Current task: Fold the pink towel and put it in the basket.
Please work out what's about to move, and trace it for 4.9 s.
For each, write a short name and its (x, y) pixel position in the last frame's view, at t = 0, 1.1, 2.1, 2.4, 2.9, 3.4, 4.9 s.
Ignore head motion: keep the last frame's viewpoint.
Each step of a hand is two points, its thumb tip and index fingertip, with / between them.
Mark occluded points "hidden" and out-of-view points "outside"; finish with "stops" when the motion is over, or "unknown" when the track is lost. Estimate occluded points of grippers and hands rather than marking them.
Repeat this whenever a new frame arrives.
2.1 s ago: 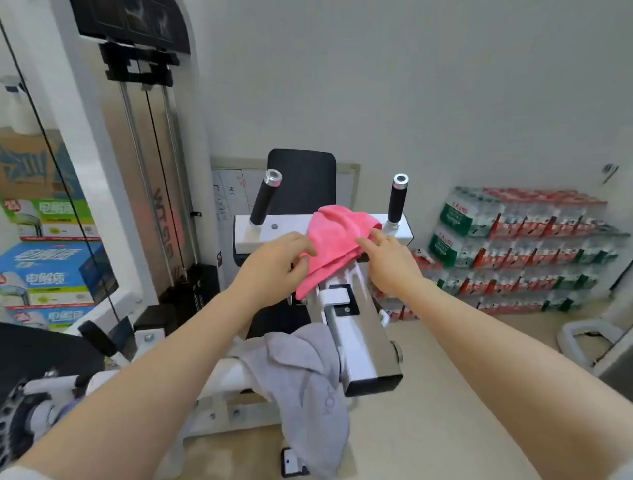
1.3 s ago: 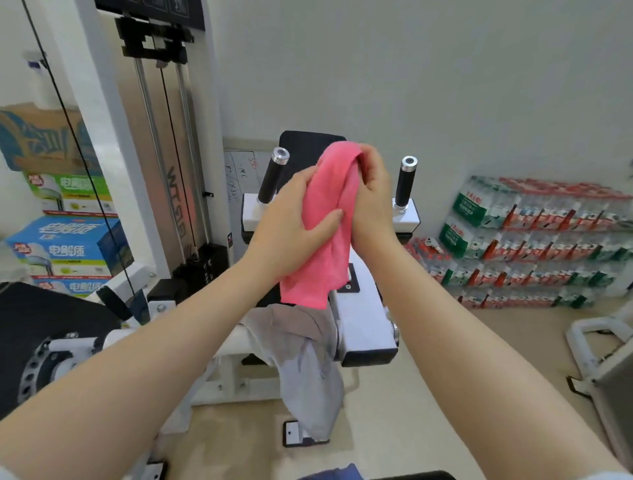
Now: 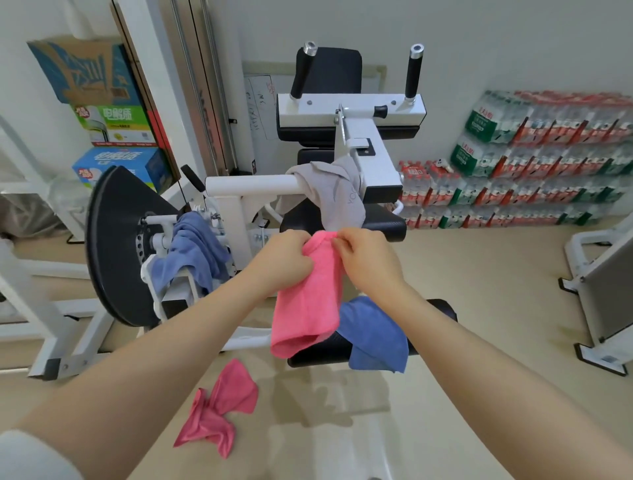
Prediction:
pink towel: (309, 295) (404, 254) (466, 247) (478, 272) (446, 278) (471, 266) (423, 268)
left hand: (300, 257)/(303, 260) (351, 232)/(360, 217) (445, 191)/(454, 191) (438, 202)/(450, 202) (417, 218)/(420, 220) (419, 211)/(428, 209) (349, 189)/(365, 193)
right hand: (338, 233)/(333, 242) (404, 207)/(414, 213) (445, 212)/(446, 176) (433, 217)/(426, 193) (435, 208)/(425, 211) (423, 208)/(435, 210) (430, 283)/(426, 291)

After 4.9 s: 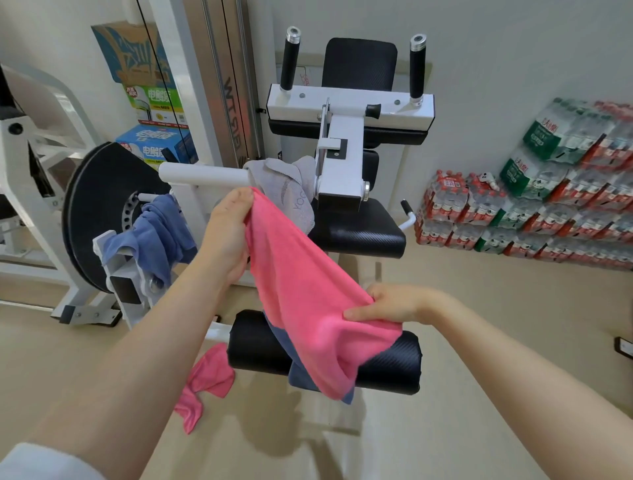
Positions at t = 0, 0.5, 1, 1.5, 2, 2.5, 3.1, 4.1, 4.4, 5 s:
pink towel: (312, 297) (313, 289) (321, 306) (334, 230) (327, 324) (316, 334) stops
left hand: (254, 191)/(266, 198) (250, 226)/(262, 229) (258, 232)/(268, 240) (267, 205)/(277, 212) (264, 295)/(271, 303) (264, 313)/(264, 327) (267, 296)/(267, 304) (269, 304)/(268, 324) (268, 338)/(270, 343) (258, 351)/(260, 345)
right hand: (337, 316)/(345, 323) (379, 270)/(383, 272) (396, 261)/(395, 264) (414, 222)/(410, 224) (398, 342)/(402, 343) (383, 349)/(384, 352) (378, 312)/(377, 316) (389, 329)/(384, 336) (378, 350)/(379, 357) (382, 353)/(388, 352)

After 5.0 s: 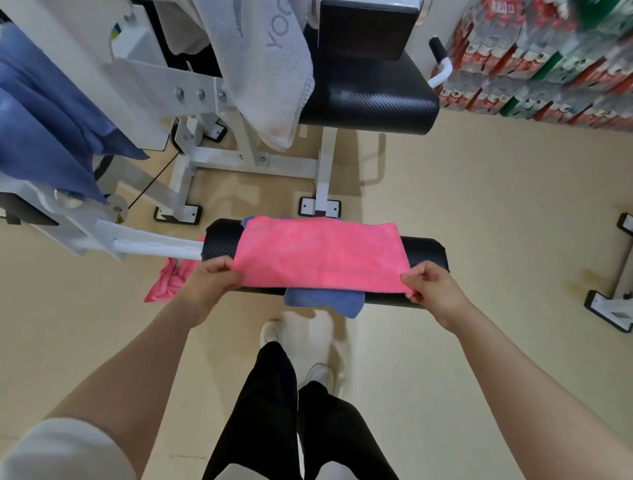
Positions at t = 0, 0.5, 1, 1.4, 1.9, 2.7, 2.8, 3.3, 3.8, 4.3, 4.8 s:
pink towel: (322, 255) (321, 259) (313, 259) (311, 259) (315, 261) (312, 259) (311, 259) (321, 249) (325, 253) (327, 249) (265, 232)
left hand: (241, 281)/(241, 280) (241, 223)/(246, 216) (271, 227)/(264, 230) (268, 218)/(269, 223) (306, 226)/(300, 229) (293, 220)/(282, 226) (287, 217)/(277, 223) (324, 236)/(329, 216) (324, 234)/(316, 226) (338, 253)/(326, 225) (278, 243)/(283, 217)
right hand: (401, 277)/(412, 278) (387, 238)/(388, 229) (358, 228)/(344, 219) (340, 222)/(344, 227) (337, 216)/(343, 218) (345, 217)/(344, 225) (351, 219)/(350, 230) (332, 228)/(348, 215) (380, 246)/(392, 239) (377, 235)/(373, 236) (278, 200)/(284, 200)

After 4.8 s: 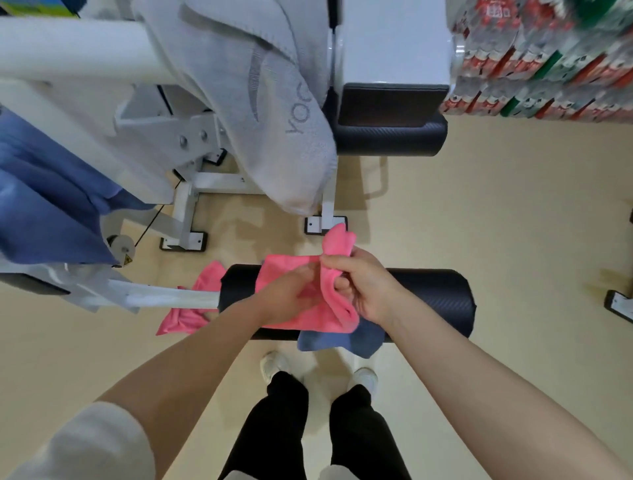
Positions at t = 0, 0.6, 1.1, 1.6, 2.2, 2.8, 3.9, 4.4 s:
pink towel: (312, 292) (323, 299) (315, 295) (322, 296) (314, 285) (299, 289) (313, 295) (318, 296)
left hand: (325, 300)/(325, 268) (314, 284)/(306, 267) (285, 284)/(284, 248) (318, 316)/(308, 276) (328, 314)/(336, 310) (296, 316)/(304, 312) (314, 339)/(312, 296) (306, 313)/(279, 271)
right hand: (324, 261)/(331, 260) (337, 262)/(332, 256) (320, 305)/(335, 261) (352, 271)/(356, 254) (358, 264)/(351, 259) (340, 272)/(342, 268) (313, 282)/(305, 250) (349, 279)/(358, 270)

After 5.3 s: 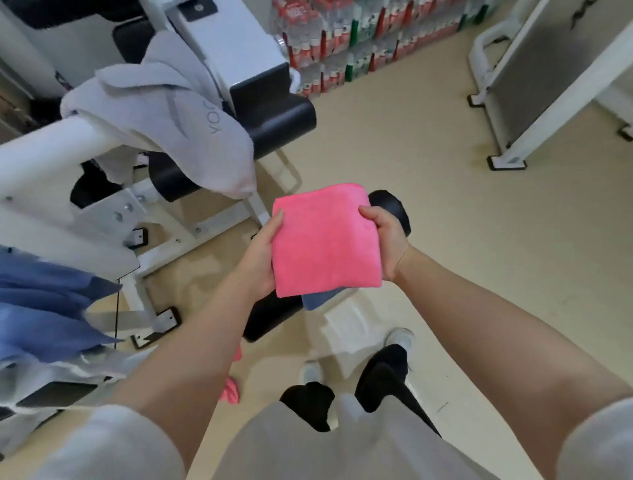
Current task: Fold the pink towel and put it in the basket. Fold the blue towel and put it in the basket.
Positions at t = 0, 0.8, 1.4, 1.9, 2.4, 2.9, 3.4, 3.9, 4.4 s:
pink towel: (325, 240) outside outside hidden hidden hidden outside outside outside
left hand: (287, 214)/(306, 221) outside outside unknown
right hand: (357, 213)/(335, 219) outside outside unknown

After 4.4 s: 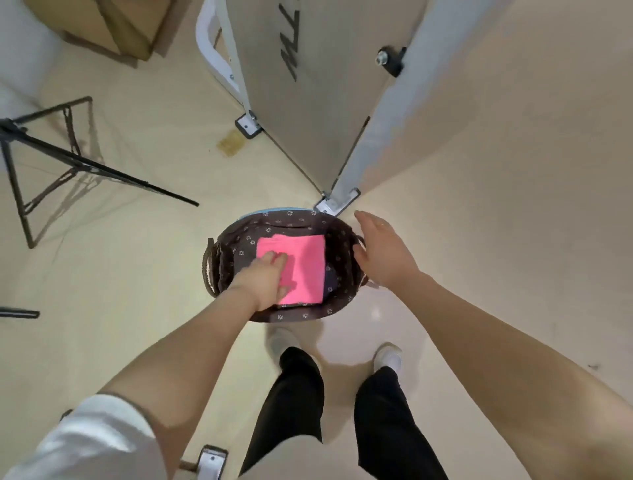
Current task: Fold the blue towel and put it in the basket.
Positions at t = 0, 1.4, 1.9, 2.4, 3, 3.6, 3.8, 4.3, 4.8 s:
left hand: (290, 283)/(285, 252) outside outside outside outside outside outside outside outside
right hand: (358, 242)/(357, 211) outside outside outside outside outside outside outside outside

